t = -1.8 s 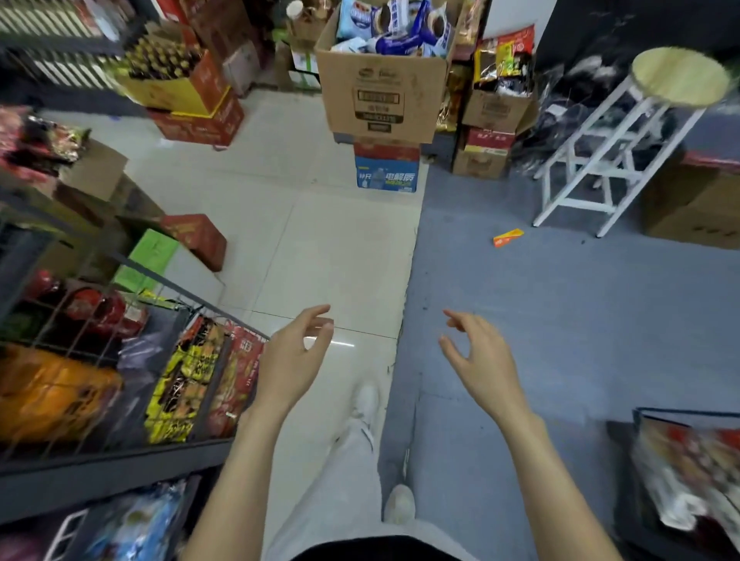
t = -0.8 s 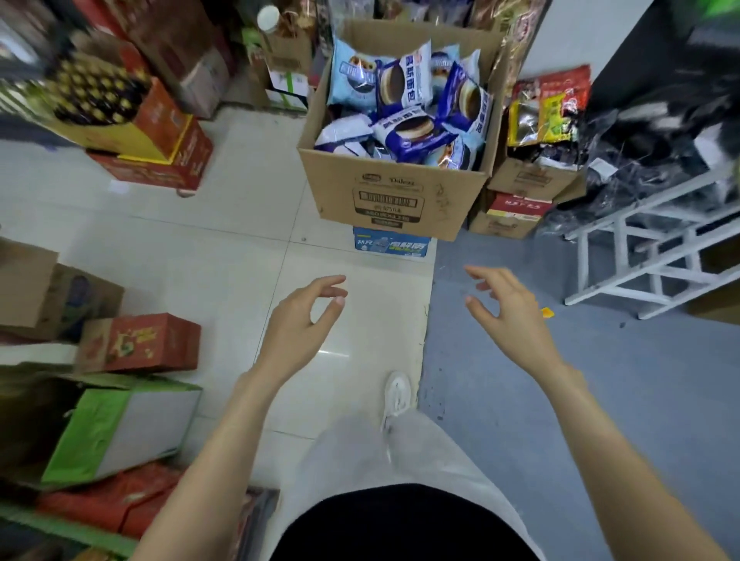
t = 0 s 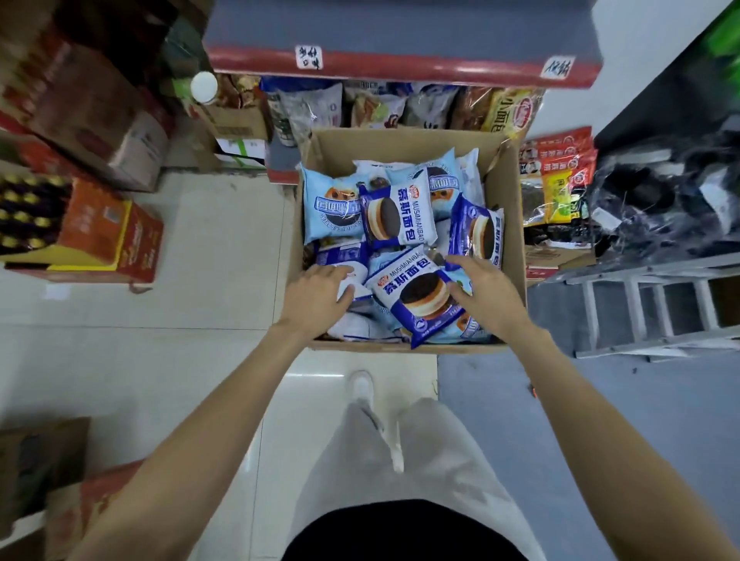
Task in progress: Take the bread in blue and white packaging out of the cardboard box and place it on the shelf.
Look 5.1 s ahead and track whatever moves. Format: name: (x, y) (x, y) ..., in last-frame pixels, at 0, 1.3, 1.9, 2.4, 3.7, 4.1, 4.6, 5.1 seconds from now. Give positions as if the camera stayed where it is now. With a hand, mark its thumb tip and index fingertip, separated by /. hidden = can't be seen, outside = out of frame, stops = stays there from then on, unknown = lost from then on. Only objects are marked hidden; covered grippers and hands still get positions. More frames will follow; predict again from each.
blue and white mousse bread pack: (397, 212) (405, 217) (387, 173) (379, 125) outside outside outside outside
blue and white mousse bread pack: (476, 234) (470, 236) (493, 183) (481, 129) outside outside outside outside
left hand: (349, 284)/(347, 270) (398, 224)/(395, 189) (392, 170)/(364, 156) (377, 118)/(348, 103) outside outside outside outside
right hand: (449, 282)/(447, 255) (482, 244)/(473, 199) (493, 172)/(518, 156) (505, 125)/(522, 94) outside outside outside outside

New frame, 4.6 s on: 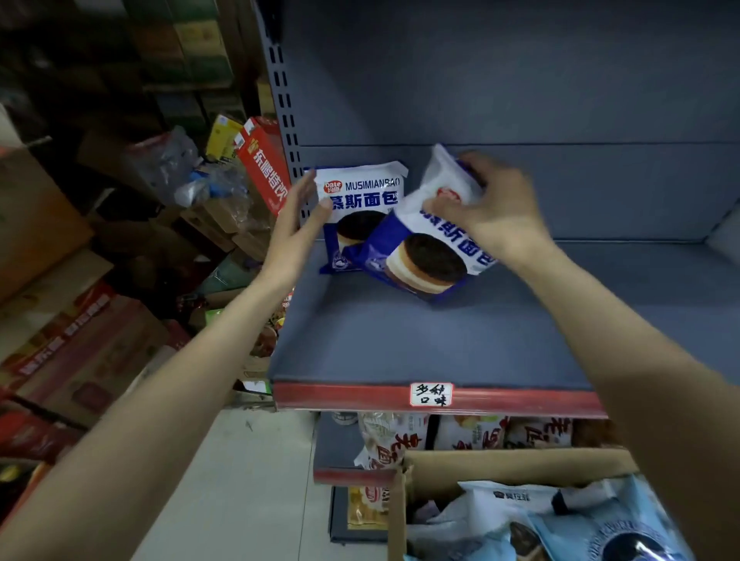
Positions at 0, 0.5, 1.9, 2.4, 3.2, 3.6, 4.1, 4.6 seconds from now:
blue and white mousse bread pack: (360, 215) (365, 178) stops
blue and white mousse bread pack: (428, 231) (339, 237) hidden hidden hidden (332, 200) stops
blue and white mousse bread pack: hidden hidden outside outside outside (596, 493) (376, 256) (375, 216)
blue and white mousse bread pack: hidden hidden outside outside outside outside (273, 377) (354, 291)
left hand: (331, 199)/(310, 170) (325, 246)/(287, 218) outside outside outside outside/(325, 557) (212, 338)/(200, 303) (353, 249)/(344, 227)
right hand: (425, 201)/(440, 174) (369, 251)/(375, 204) outside outside outside (680, 545)/(694, 447) (390, 264)/(423, 220) (411, 282)/(431, 236)

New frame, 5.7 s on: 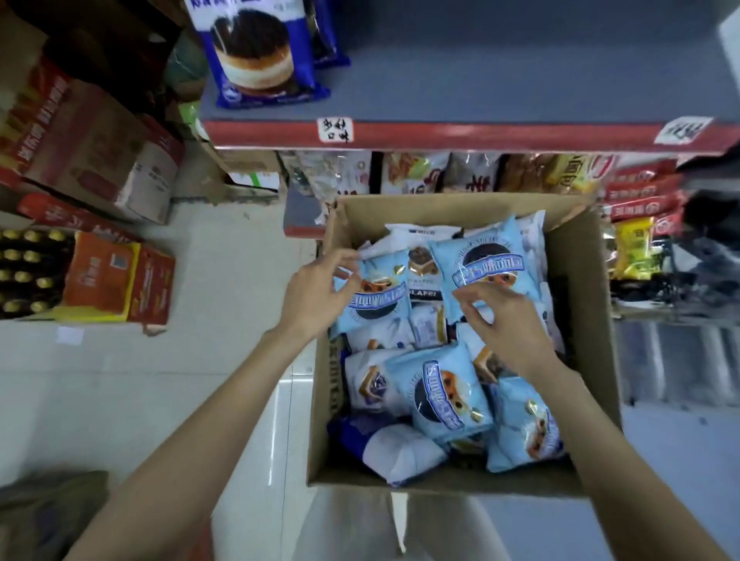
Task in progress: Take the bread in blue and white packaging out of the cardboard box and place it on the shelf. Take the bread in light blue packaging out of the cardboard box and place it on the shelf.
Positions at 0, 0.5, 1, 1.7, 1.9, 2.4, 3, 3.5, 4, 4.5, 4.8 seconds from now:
blue and white mousse bread pack: (390, 448) (390, 448) (400, 426) (322, 219) (271, 60) (270, 27) (255, 41) (246, 43) stops
left hand: (358, 274)/(360, 259) (384, 406)/(382, 376) (379, 430)/(380, 399) (267, 221)/(265, 209) (217, 82)/(214, 50) (223, 43)/outside (211, 49)/outside (244, 149)/(254, 136) (379, 299)/(368, 255) (381, 296)/(366, 253) (383, 292)/(351, 262)
right hand: (463, 302)/(456, 294) (437, 424)/(421, 379) (455, 374)/(447, 347) (372, 243)/(373, 196) (321, 117)/(331, 36) (299, 99)/(314, 10) (286, 115)/(293, 16) (401, 214)/(390, 202) (491, 322)/(498, 290) (484, 310)/(486, 282) (474, 297)/(480, 276)

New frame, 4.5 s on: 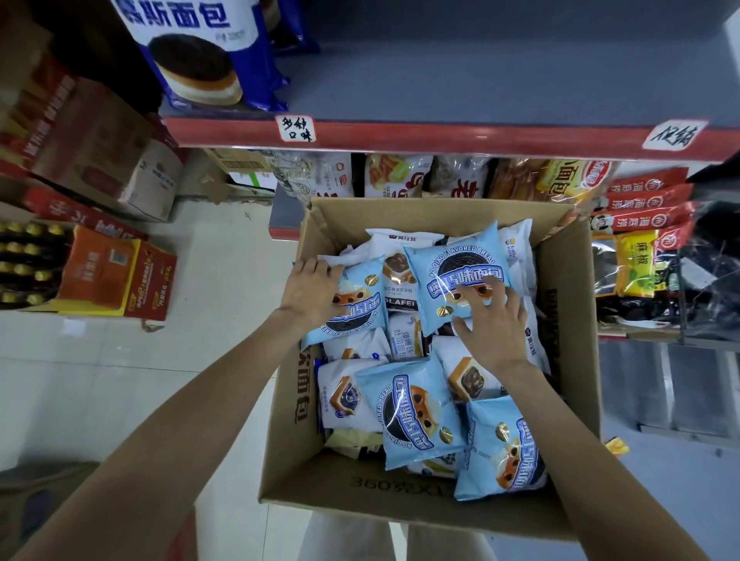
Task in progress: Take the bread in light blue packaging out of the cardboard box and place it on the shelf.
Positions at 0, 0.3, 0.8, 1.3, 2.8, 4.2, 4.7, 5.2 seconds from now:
light blue cookie bread pack: (349, 302) (351, 299) (401, 286) (574, 349) hidden hidden hidden hidden
left hand: (352, 304)/(339, 259) (349, 300)/(319, 267) (384, 308)/(371, 306) (464, 275)/(418, 271) unknown
right hand: (459, 323)/(463, 294) (444, 309)/(453, 288) (426, 326)/(455, 291) (584, 388)/(621, 368) unknown

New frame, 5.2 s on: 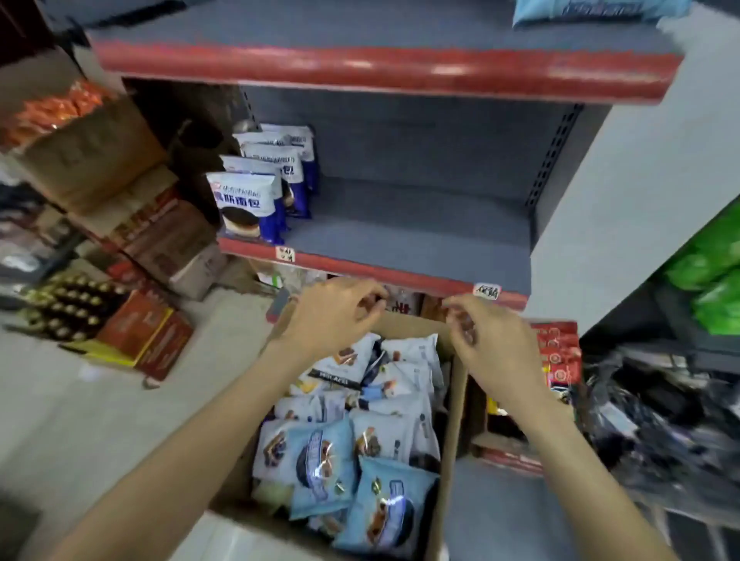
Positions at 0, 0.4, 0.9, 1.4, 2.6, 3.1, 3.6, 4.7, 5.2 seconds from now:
light blue cookie bread pack: (321, 466) (321, 466) (326, 469) (295, 408) (335, 89) outside outside outside outside
light blue cookie bread pack: (386, 507) (386, 507) (380, 508) (391, 432) (623, 119) outside outside outside outside
left hand: (383, 301)/(385, 296) (305, 427)/(309, 403) (316, 478)/(326, 415) (296, 416)/(284, 391) (313, 73)/(274, 55) outside outside outside outside
right hand: (452, 316)/(445, 306) (380, 462)/(378, 428) (375, 525)/(384, 463) (389, 426)/(429, 429) (687, 81)/outside outside outside outside outside

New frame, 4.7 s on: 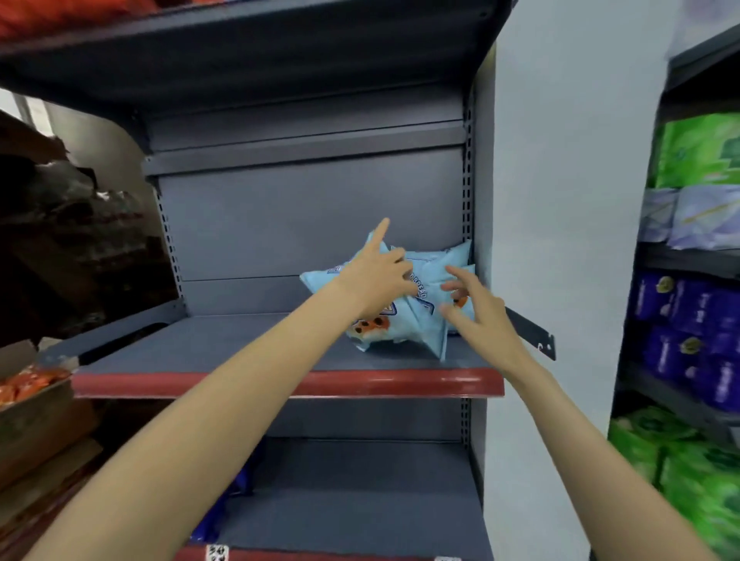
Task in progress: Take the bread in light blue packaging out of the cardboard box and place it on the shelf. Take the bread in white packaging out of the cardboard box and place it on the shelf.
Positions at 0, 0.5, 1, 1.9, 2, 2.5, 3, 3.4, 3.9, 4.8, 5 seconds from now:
light blue cookie bread pack: (379, 303) (392, 310) (436, 316) (423, 315) (423, 317) (418, 331) hidden hidden hidden hidden hidden
light blue cookie bread pack: (445, 283) (465, 294) (435, 263) (435, 263) (435, 263) (435, 263) hidden hidden hidden hidden hidden
left hand: (386, 290)/(418, 281) (404, 323)/(366, 264) (433, 316)/(424, 265) (365, 278)/(366, 273) (362, 286)/(365, 278) (294, 431)/(310, 430) outside outside outside outside outside
right hand: (436, 302)/(440, 268) (451, 326)/(450, 327) (490, 343)/(495, 353) (431, 330)/(479, 270) (431, 336)/(481, 273) (419, 482)/(416, 452) outside outside outside outside outside

